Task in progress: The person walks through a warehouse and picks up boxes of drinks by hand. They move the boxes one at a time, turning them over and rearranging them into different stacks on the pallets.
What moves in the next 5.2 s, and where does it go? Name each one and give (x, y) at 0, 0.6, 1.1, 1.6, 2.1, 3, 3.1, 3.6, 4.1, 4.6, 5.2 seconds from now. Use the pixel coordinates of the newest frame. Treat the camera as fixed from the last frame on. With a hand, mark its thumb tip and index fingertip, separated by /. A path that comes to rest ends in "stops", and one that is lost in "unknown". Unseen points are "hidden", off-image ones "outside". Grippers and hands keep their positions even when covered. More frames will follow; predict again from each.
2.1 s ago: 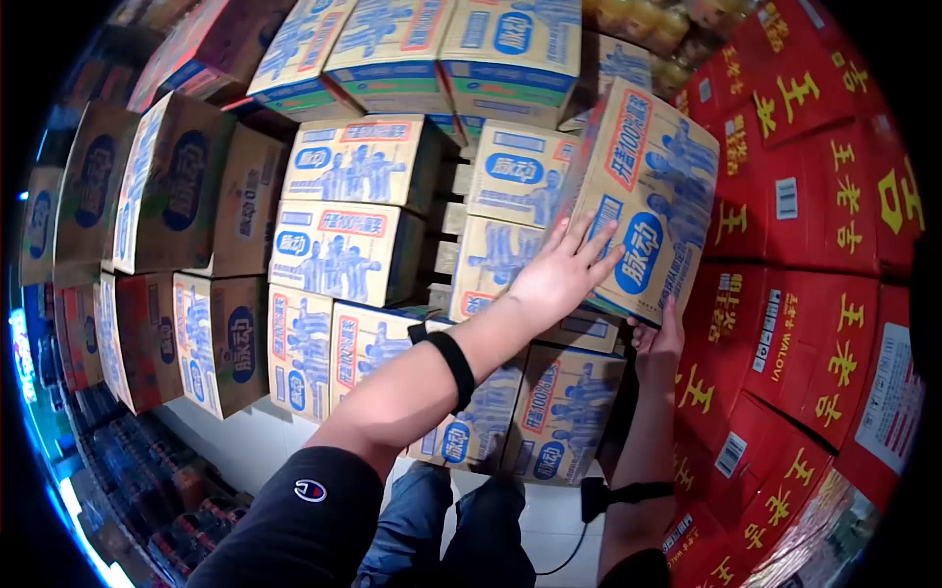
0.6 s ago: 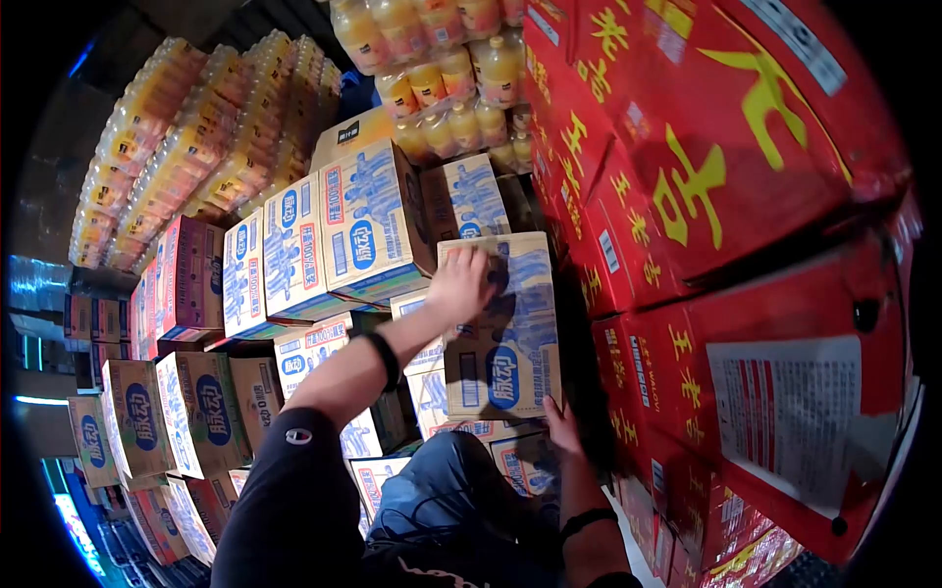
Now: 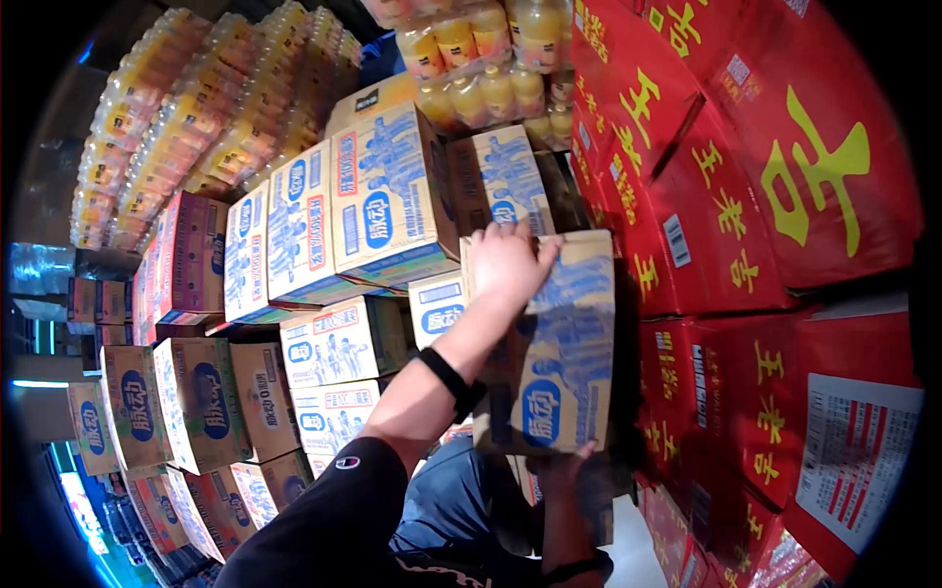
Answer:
tan and blue Mizone drink carton: (545, 341) (530, 254) (499, 190) (489, 165) stops
left hand: (557, 241)/(524, 243) (444, 205)/(431, 174) (406, 216)/(396, 184) (406, 215)/(393, 184) (407, 514)/(391, 490) outside outside outside outside outside (146, 538)/(158, 536)
right hand: (593, 442)/(568, 421) (602, 329)/(598, 329) (576, 237)/(567, 224) (557, 376)/(564, 368) (642, 581)/(664, 564) outside outside outside outside/(218, 576) (142, 543)/(135, 530) (125, 489)/(122, 475)

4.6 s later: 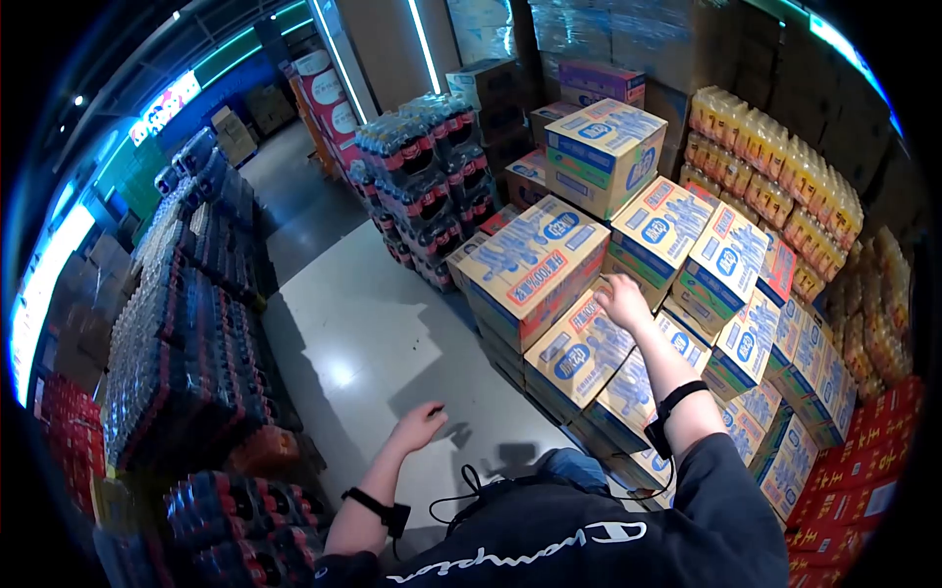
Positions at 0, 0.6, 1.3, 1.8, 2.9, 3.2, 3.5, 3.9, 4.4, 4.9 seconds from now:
tan and blue Mizone drink carton with red sides: (534, 268) (530, 262) (525, 298) (522, 302) (527, 301) (524, 301) (523, 305) (538, 326) (652, 463) (720, 523)
left hand: (446, 418)/(441, 406) (491, 266)/(493, 287) (481, 245)/(492, 259) (472, 264)/(489, 279) (492, 250)/(498, 265) (480, 251)/(488, 265) (483, 251)/(491, 265) (526, 255)/(533, 269) (704, 407)/(699, 419) (741, 467)/(734, 478)
right hand: (597, 296)/(607, 277) (567, 221)/(588, 216) (563, 311)/(588, 329) (593, 275)/(606, 277) (594, 329)/(582, 338) (599, 320)/(588, 334) (602, 311)/(590, 333) (621, 352)/(602, 365) (701, 515)/(683, 508) (748, 566)/(734, 563)

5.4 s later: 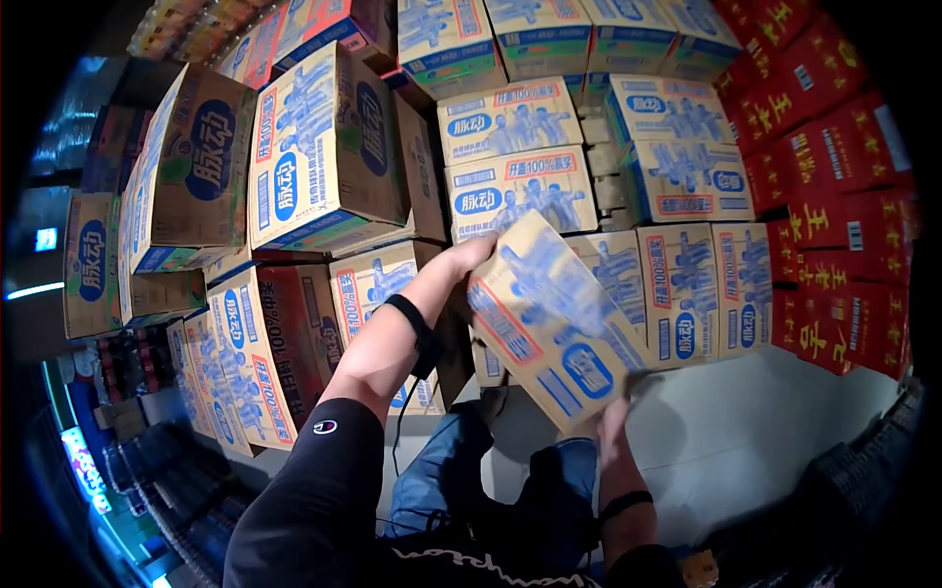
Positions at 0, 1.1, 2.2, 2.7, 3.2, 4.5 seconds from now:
tan and blue Mizone drink carton with red sides: (556, 320) (533, 154) (492, 87) (491, 93) (491, 93) hidden
left hand: (500, 233)/(507, 245) (465, 208)/(485, 175) (449, 146)/(442, 107) (388, 451)/(393, 427) (334, 555)/(326, 535) (238, 517)/(237, 505)
right hand: (628, 380)/(612, 368) (616, 169)/(616, 188) (590, 203)/(600, 201) (645, 515)/(654, 519) (447, 512)/(460, 478) (236, 461)/(239, 440)

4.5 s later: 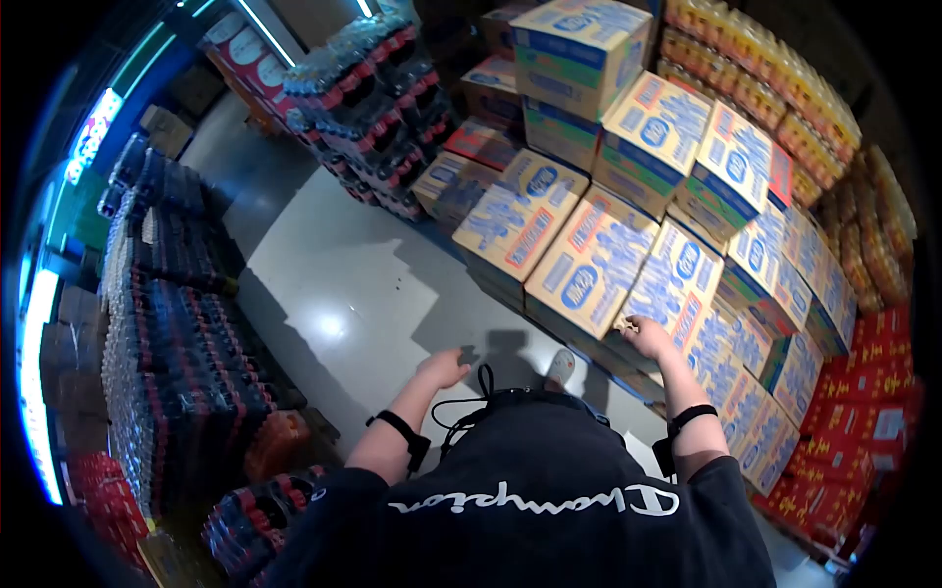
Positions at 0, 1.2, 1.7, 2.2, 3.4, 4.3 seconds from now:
tan and blue Mizone drink carton: (520, 216) (514, 209) (492, 216) (482, 227) (486, 227) (467, 196)
left hand: (468, 367)/(459, 352) (479, 248)/(481, 266) (428, 243)/(439, 257) (410, 249)/(421, 263) (438, 257)/(461, 257) (403, 220)/(420, 217)
right hand: (623, 331)/(629, 319) (545, 177)/(570, 170) (523, 182)/(555, 179) (526, 178)/(538, 193) (517, 162)/(520, 168) (531, 149)/(515, 166)

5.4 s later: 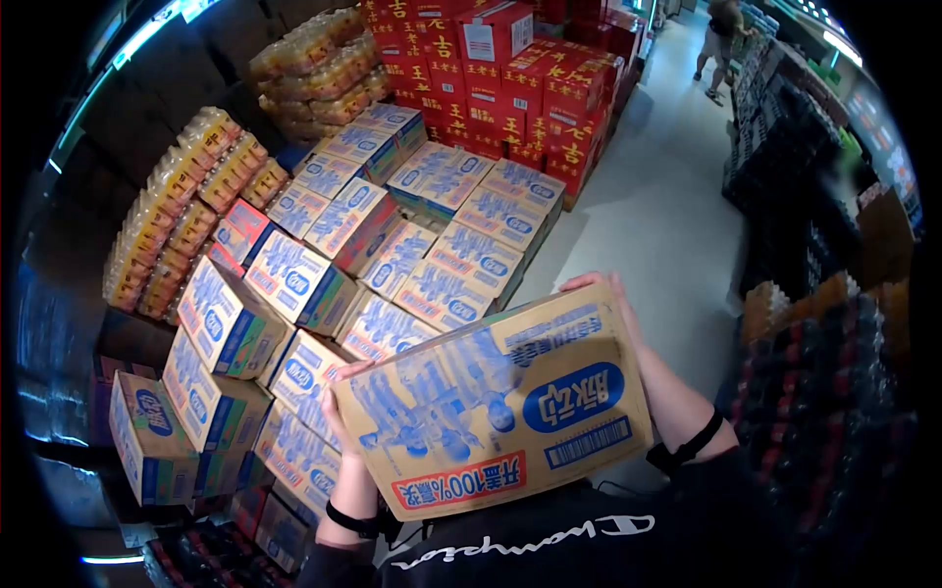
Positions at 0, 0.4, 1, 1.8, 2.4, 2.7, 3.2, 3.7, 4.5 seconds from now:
tan and blue Mizone drink carton: (493, 404) (552, 338) (551, 178) (545, 175) (531, 158) (535, 165) (516, 144) (464, 133) (479, 123)
left hand: (323, 386)/(363, 368) (402, 293)/(436, 283) (481, 135)/(494, 142) (527, 168)/(507, 158) (513, 163)/(492, 155) (498, 142)/(486, 146) (492, 150)/(475, 136) (473, 151)/(456, 136) (456, 120)/(436, 117)
right hand: (608, 271)/(571, 287) (651, 239)/(621, 248) (607, 140)/(590, 144) (591, 177)/(579, 187) (574, 145)/(567, 156) (585, 158)/(577, 164) (555, 132)/(546, 142) (494, 102)/(499, 111) (526, 110)/(524, 121)

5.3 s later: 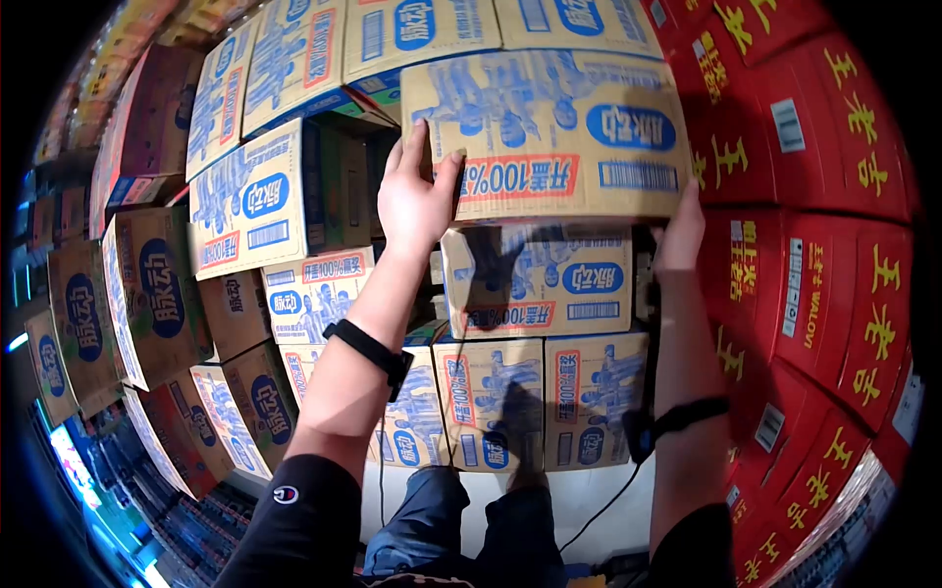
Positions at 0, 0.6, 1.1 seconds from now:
left hand: (455, 154)/(416, 123) (455, 247)/(417, 194) (336, 554)/(330, 536)
right hand: (694, 181)/(673, 176) (592, 456)/(594, 443) outside/(522, 584)

